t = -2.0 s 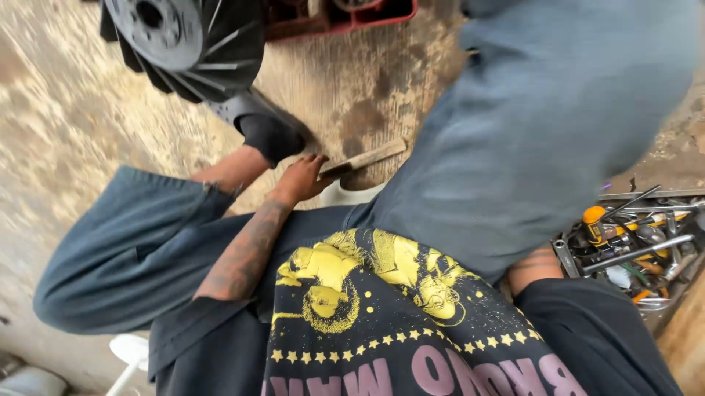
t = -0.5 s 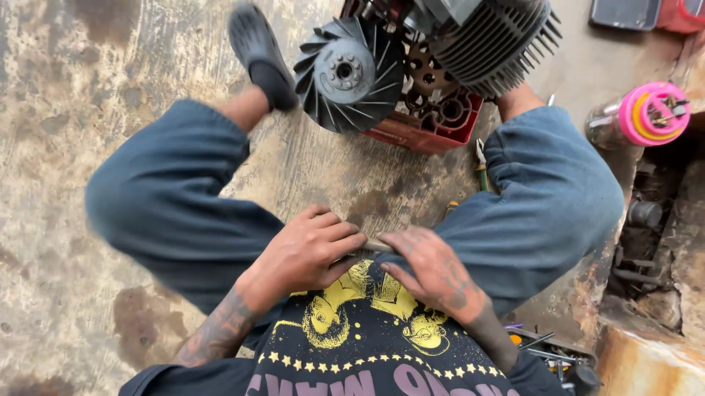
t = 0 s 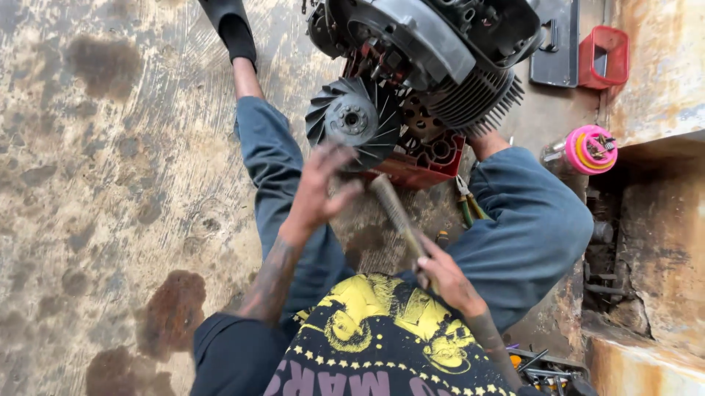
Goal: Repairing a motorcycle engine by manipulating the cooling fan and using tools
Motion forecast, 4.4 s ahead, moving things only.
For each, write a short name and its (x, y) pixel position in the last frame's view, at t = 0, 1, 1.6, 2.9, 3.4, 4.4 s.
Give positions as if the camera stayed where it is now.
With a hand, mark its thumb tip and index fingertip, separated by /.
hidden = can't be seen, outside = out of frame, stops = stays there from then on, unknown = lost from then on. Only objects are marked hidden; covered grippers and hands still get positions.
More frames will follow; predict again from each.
wooden-handled wire brush: (401, 222) (384, 166) (388, 184) (374, 152) (358, 97) (374, 164)
left hand: (365, 188)/(356, 151) (354, 165)/(312, 132) stops
right hand: (421, 260)/(413, 231) (384, 207)/(389, 181) (387, 220)/(393, 197) (382, 195)/(385, 170) (369, 138)/(372, 112) (379, 203)/(383, 177)

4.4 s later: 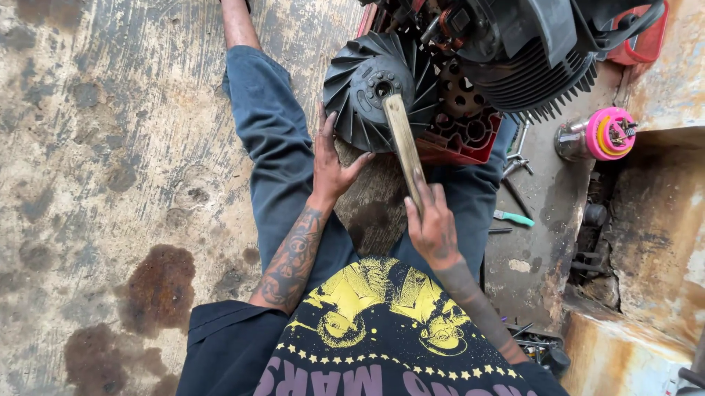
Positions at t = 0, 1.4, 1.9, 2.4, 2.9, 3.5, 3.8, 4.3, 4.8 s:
wooden-handled wire brush: (405, 154) (404, 162) (392, 116) (386, 85) (405, 129) (407, 155) (385, 95) (391, 142) (400, 168)
right hand: (407, 199)/(414, 170) (404, 208)/(411, 178) (397, 166)/(401, 136) (389, 136)/(396, 103) (405, 178)/(412, 150) (406, 204)/(414, 175) (386, 145)/(395, 112) (394, 188)/(400, 162) (400, 214)/(405, 186)

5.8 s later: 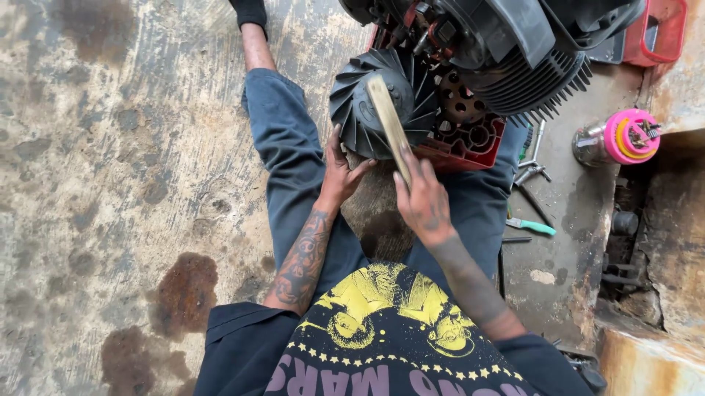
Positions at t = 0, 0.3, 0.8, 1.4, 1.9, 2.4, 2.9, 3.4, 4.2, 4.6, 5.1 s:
wooden-handled wire brush: (392, 131) (395, 127) (397, 96) (405, 99) (414, 130) (411, 154) (398, 134) (390, 95) (407, 138) (393, 95) (408, 122)
left hand: (376, 163)/(338, 125) (377, 161)/(340, 122) (377, 160)/(339, 121) (378, 160)/(341, 123) (374, 161)/(334, 121) (376, 159)/(336, 120) (380, 160)/(341, 119) (383, 155)/(343, 113) stops
right hand: (396, 174)/(403, 148) (399, 172)/(405, 147) (398, 139)/(405, 114) (405, 139)/(413, 116) (409, 172)/(417, 146) (412, 197)/(417, 167) (401, 180)/(404, 153) (391, 142)/(397, 114) (407, 182)/(415, 154) (393, 140)/(402, 107) (407, 164)/(414, 140)

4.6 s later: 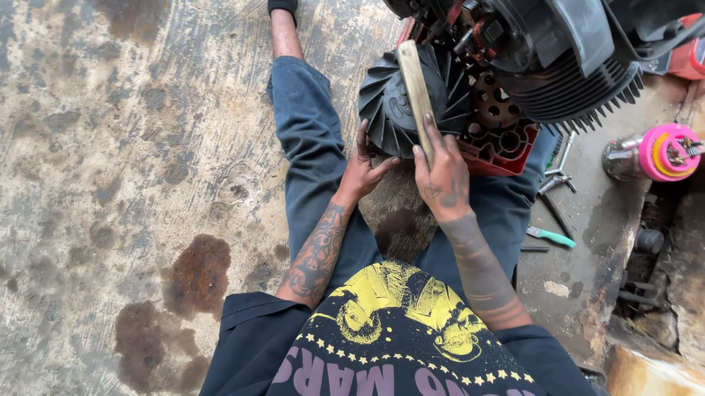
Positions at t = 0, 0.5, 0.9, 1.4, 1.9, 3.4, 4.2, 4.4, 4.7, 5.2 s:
wooden-handled wire brush: (419, 102) (433, 131) (435, 150) (435, 101) (436, 81) (421, 101) (423, 153) (412, 124) (405, 106) (395, 96)
right hand: (415, 149)/(428, 115) (428, 175)/(437, 150) (431, 194)/(440, 166) (430, 150)/(442, 119) (433, 131)/(445, 102) (418, 148)/(428, 121) (420, 202)/(429, 170) (412, 173)/(419, 144) (407, 158)/(414, 127) (397, 144)/(403, 110)

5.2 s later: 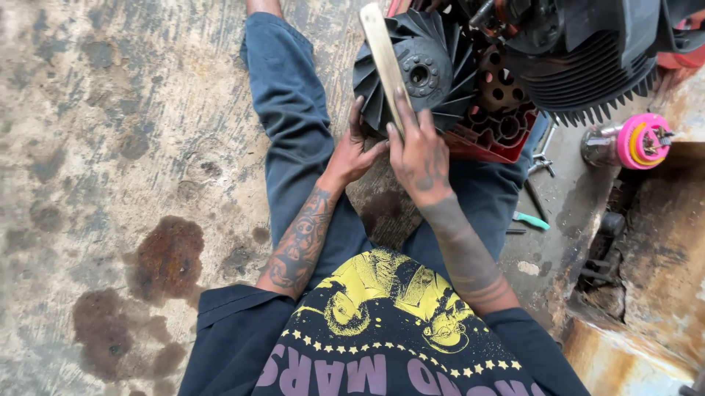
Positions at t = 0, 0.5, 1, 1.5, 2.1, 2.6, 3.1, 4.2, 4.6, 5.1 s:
wooden-handled wire brush: (389, 73) (423, 151) (404, 114) (385, 70) (435, 83) (446, 120) (448, 141) (433, 66) (471, 130) (435, 57)
black finned cooling fan: (415, 75) (414, 76) (412, 73) (414, 74) (413, 77) (412, 79) (411, 81) (414, 88) stops
left hand: (389, 142)/(360, 93) (391, 141)/(360, 93) (391, 140)/(357, 89) (389, 143)/(358, 92) (390, 142)/(356, 91) (393, 142)/(358, 91) (391, 144)/(356, 93) (387, 155)/(356, 105) (394, 153)/(367, 106) (395, 153)/(364, 105)
right hand: (388, 126)/(396, 89) (423, 199)/(429, 167) (413, 168)/(417, 135) (389, 131)/(395, 91) (424, 136)/(441, 105) (432, 167)/(448, 142) (434, 189)/(449, 164) (435, 118)/(444, 80) (461, 175)/(476, 147) (437, 110)/(444, 77)

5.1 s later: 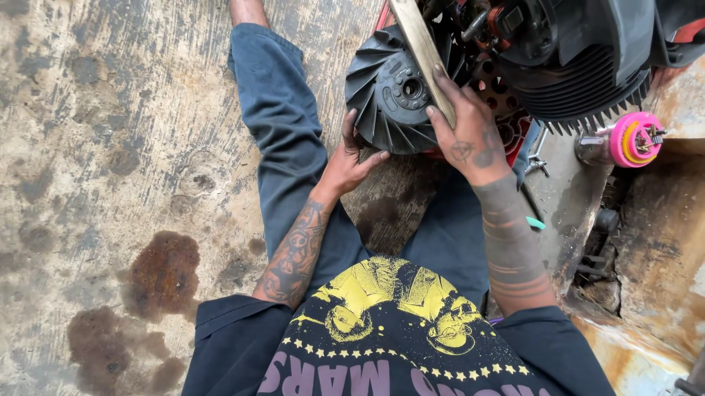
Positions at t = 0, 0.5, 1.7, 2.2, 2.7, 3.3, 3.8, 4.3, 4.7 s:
wooden-handled wire brush: (425, 57) (438, 72) (443, 80) (453, 135) (422, 150) (406, 159) (448, 217) (456, 216) (461, 180)
black finned cooling fan: (409, 89) (415, 87) (410, 90) (402, 93) (394, 92) (401, 84) (422, 88) (407, 87) (408, 90)
left hand: (388, 154)/(355, 106) (391, 155)/(360, 106) (391, 155)/(358, 106) (386, 154)/(353, 107) (383, 155)/(347, 108) (384, 149)/(355, 103) (406, 148)/(381, 100) (386, 146)/(355, 106) (365, 142)/(363, 109)
right hand: (429, 111)/(435, 77) (460, 129)/(454, 92) (464, 136)/(453, 99) (447, 175)/(458, 142) (417, 197)/(423, 164) (401, 205)/(410, 177) (448, 258)/(452, 224) (450, 265)/(456, 232) (454, 222)/(475, 182)

